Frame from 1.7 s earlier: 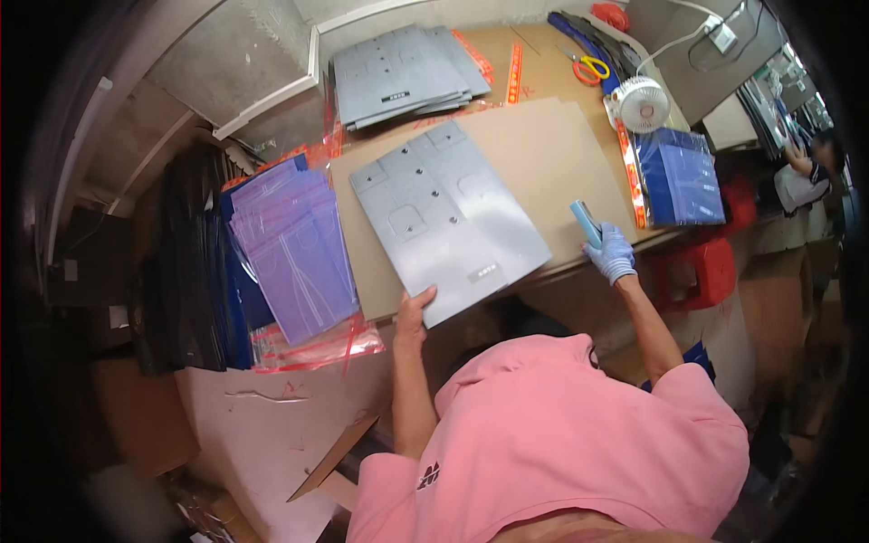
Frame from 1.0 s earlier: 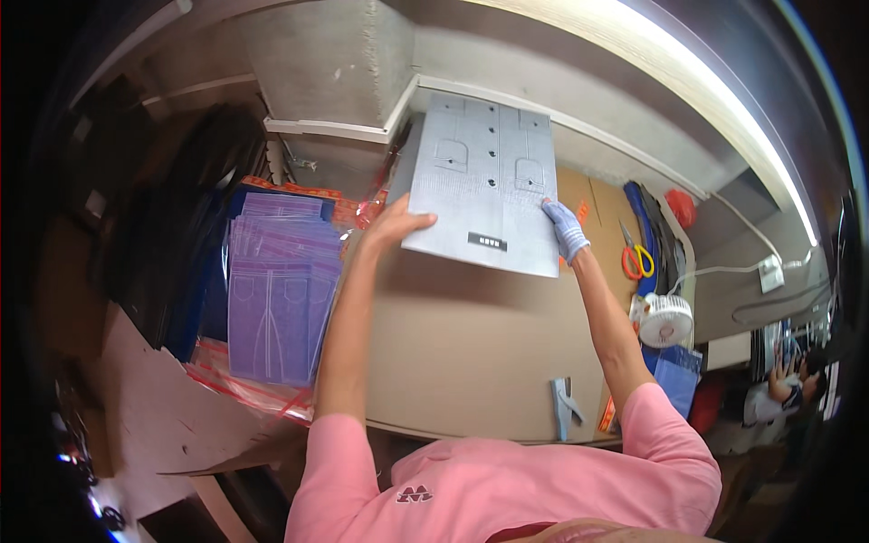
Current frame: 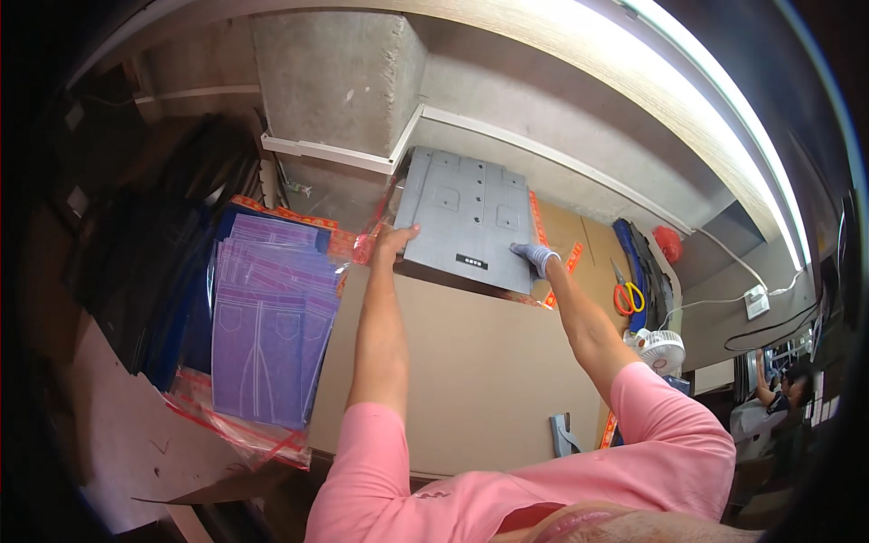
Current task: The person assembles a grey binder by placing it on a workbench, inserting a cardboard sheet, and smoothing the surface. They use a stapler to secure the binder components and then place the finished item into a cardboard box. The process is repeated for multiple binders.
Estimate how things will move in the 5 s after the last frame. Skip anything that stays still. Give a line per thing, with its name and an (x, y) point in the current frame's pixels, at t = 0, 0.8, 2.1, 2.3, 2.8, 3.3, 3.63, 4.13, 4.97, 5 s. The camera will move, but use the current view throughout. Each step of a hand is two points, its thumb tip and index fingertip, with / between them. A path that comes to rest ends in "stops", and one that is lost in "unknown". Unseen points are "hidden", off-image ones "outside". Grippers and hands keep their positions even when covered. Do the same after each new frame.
folded grey paper shirt: (468, 217) (475, 227) (478, 373) (503, 346) (461, 437) (472, 461) (454, 456) (478, 472) stops
thick stack of grey paper shirts: (466, 225) (480, 240) (512, 412) (581, 400) (559, 431) (572, 444) (558, 444) (625, 466) stops
left hand: (420, 228)/(401, 228) (418, 255)/(414, 241) (407, 396)/(395, 362) (410, 408)/(388, 350) (405, 437)/(402, 405) (392, 435)/(388, 395) (368, 414)/(366, 384) (392, 417)/(395, 391) (400, 430)/(405, 390) (398, 430)/(404, 390)
right hand: (508, 245)/(510, 256) (536, 262)/(535, 260) (516, 425)/(521, 411) (550, 434)/(560, 410) (541, 455)/(547, 433) (549, 457)/(556, 442) (542, 465)/(577, 424) (570, 488)/(634, 463) (569, 495)/(625, 466) (569, 495)/(625, 466)

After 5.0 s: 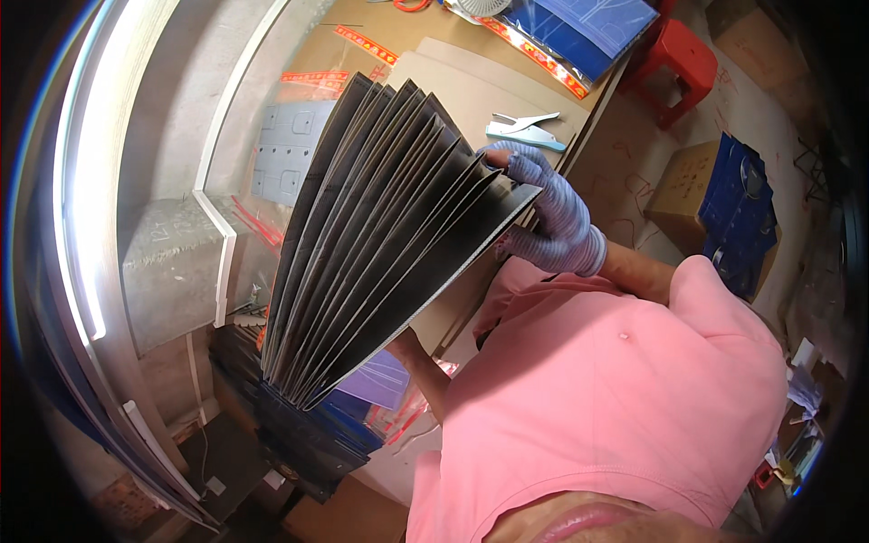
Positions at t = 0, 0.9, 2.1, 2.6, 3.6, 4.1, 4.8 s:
folded grey paper shirt: (441, 288) (449, 305) (436, 307) (437, 306) (443, 299) (490, 240) (386, 273)
thick stack of grey paper shirts: (387, 238) (393, 238) (393, 243) (396, 249) (416, 273) (449, 205) (346, 207)
thin bunch of grey paper shirts: hidden hidden hidden hidden (359, 205) (344, 141) (344, 141)
left hand: (400, 310)/(372, 289) (394, 305)/(357, 290) (392, 303)/(362, 291) (391, 304)/(363, 292) (395, 305)/(373, 296) (413, 286)/(394, 277) (405, 318)/(391, 308)
right hand: (500, 231)/(492, 157) (506, 240)/(494, 141) (505, 216)/(496, 152) (493, 223)/(492, 143) (486, 213)/(447, 158) (507, 135)/(496, 121) (478, 182)/(475, 175)

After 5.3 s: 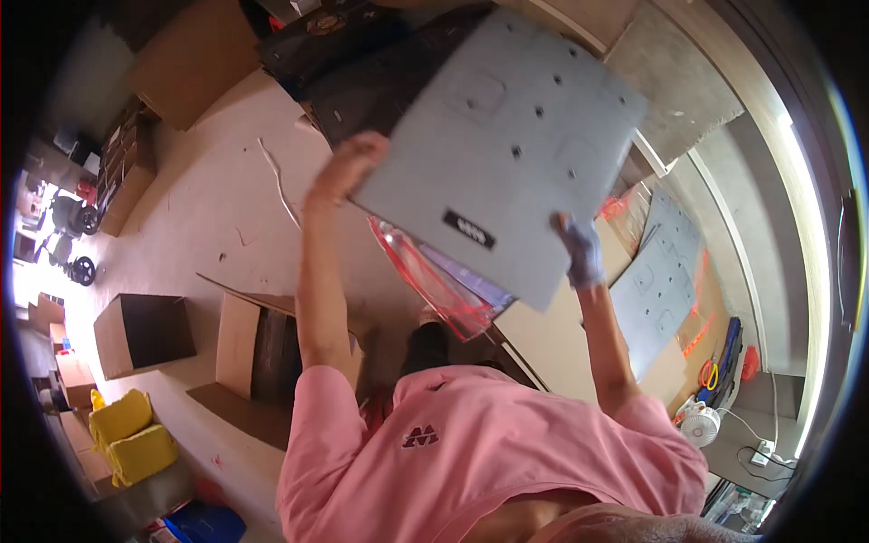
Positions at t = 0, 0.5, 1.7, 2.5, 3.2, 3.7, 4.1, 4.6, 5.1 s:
light blue stapler: (627, 437) (627, 437) (627, 437) (627, 437) (627, 437) (627, 437) (627, 437) (623, 438) (608, 428)
folded grey paper shirt: (502, 152) (405, 97) (456, 93) stops
thick stack of grey paper shirts: (502, 156) (407, 103) (480, 118) stops
thin bunch of grey paper shirts: (652, 299) (652, 299) (624, 300) (662, 242) (692, 262) (580, 300) (586, 308) (668, 236) (651, 220)
folded grey paper shirt: (668, 228) (668, 228) (668, 228) (678, 234) (708, 258) (600, 299) (607, 307) (663, 230) (644, 213)
left hand: (391, 153)/(390, 146) (301, 203)/(303, 202) (567, 212)/(552, 190) (659, 224)/(650, 219) (668, 267)/(677, 232) (639, 291)/(635, 260) (628, 285)/(631, 267) (668, 220)/(661, 215) (647, 199)/(637, 190)
right hand: (563, 222)/(554, 220) (420, 152)/(417, 127) (631, 351)/(647, 358) (689, 300)/(689, 301) (678, 349)/(688, 351) (613, 365)/(634, 360) (639, 374)/(652, 369) (616, 413)/(635, 417) (594, 435)/(615, 434)

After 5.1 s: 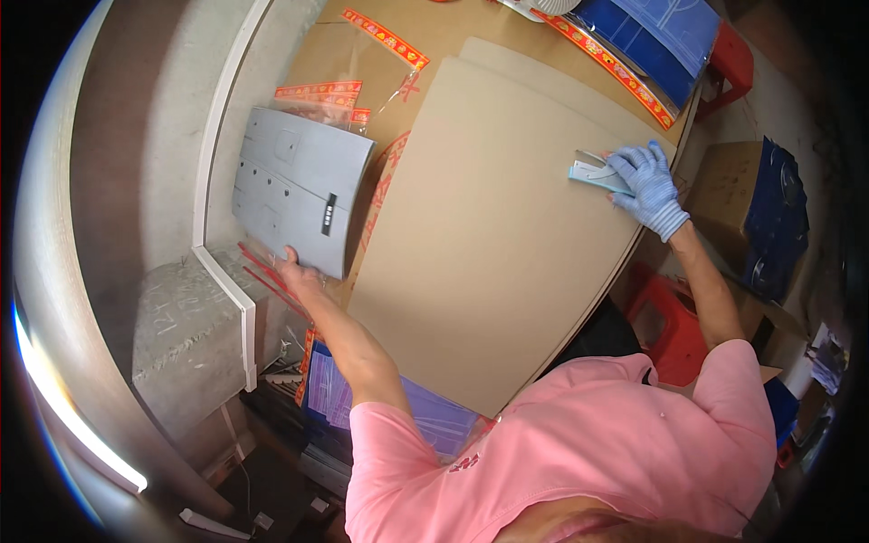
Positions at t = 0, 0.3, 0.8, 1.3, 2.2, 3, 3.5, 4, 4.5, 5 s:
light blue stapler: (602, 174) (550, 113) (491, 64) (438, 29) stops
thin bunch of grey paper shirts: (301, 190) (313, 193) (325, 218) stops
cardboard sheet with grey shirt print: (496, 231) (496, 231) (496, 231) (496, 231) (485, 258) (486, 247) (499, 258) (484, 241) (495, 249) (494, 251)
left hand: (284, 240)/(285, 242) (301, 234)/(308, 242) (332, 294)/(360, 259) (407, 521)/(461, 522) (434, 387)/(424, 382) (493, 254)/(435, 262) (572, 309)/(527, 319) (521, 302)/(482, 318) (511, 345)/(480, 342) (433, 309)/(395, 313)
right hand: (616, 199)/(609, 156) (569, 135)/(560, 92) (455, 23)/(442, 9) (516, 196)/(494, 186) (511, 206)/(491, 192) (449, 262)/(425, 254) (384, 284)/(363, 273) (466, 314)/(417, 301) (360, 263)/(335, 247) (558, 368)/(530, 369)

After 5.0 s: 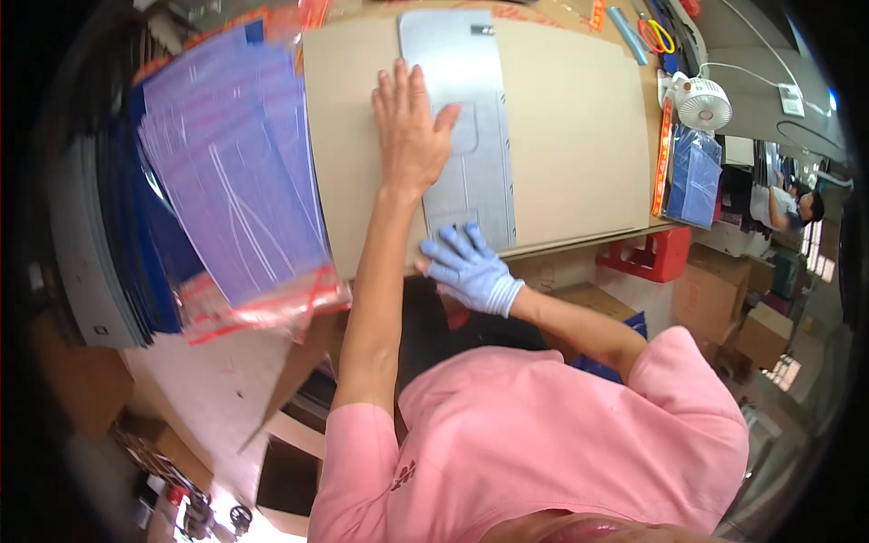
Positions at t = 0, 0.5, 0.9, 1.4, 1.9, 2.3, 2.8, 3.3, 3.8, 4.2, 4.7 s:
cardboard sheet with grey shirt print: (505, 136) (528, 121) (521, 105) (498, 154) (485, 142) (485, 154) (500, 170) (509, 157) (547, 135) (543, 138) (490, 135)
left hand: (443, 105)/(405, 69) (444, 59)/(405, 26) (441, 61)/(398, 29) (417, 74)/(398, 36) (480, 229)/(451, 192) (481, 228)/(453, 191) (445, 208)/(422, 178) (448, 146)/(444, 109) (444, 145)/(440, 105) (451, 144)/(444, 105) (454, 144)/(458, 108)
right hand: (444, 285)/(423, 262) (563, 172)/(562, 148) (544, 164)/(539, 139) (417, 71)/(416, 38) (394, 135)/(389, 64) (374, 48)/(377, 12) (406, 160)/(388, 130) (560, 235)/(567, 214) (626, 157)/(627, 154) (590, 153)/(599, 93) (477, 154)/(484, 111)

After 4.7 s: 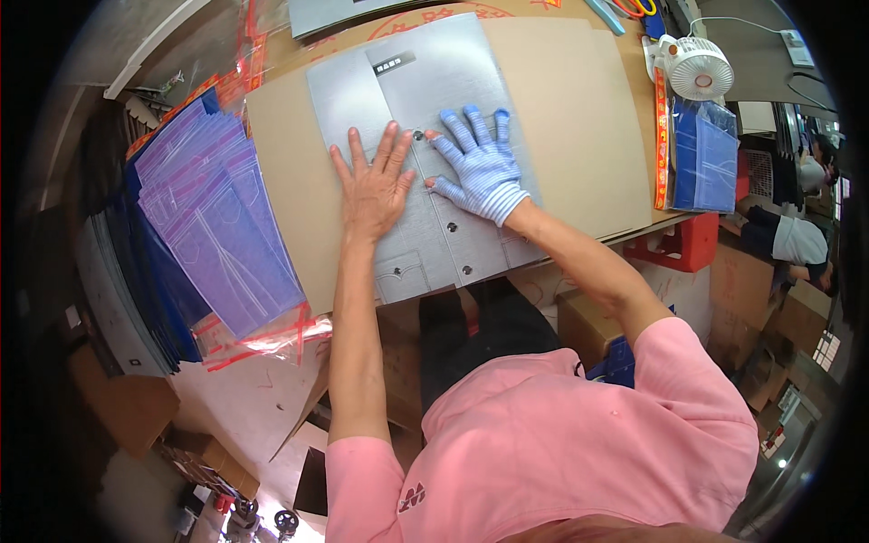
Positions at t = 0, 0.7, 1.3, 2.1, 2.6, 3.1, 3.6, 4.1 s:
cardboard sheet with grey shirt print: (424, 163) (430, 161) (431, 166) (431, 169) (431, 163) (429, 156) (440, 174) (434, 164)
left hand: (409, 171)/(406, 133) (422, 172)/(413, 132) (418, 168)/(410, 130) (419, 166)/(410, 131) (420, 163)/(408, 128) (446, 120)/(432, 84) stops
right hand: (433, 177)/(433, 131) (458, 127)/(465, 89) (456, 127)/(466, 90) unknown

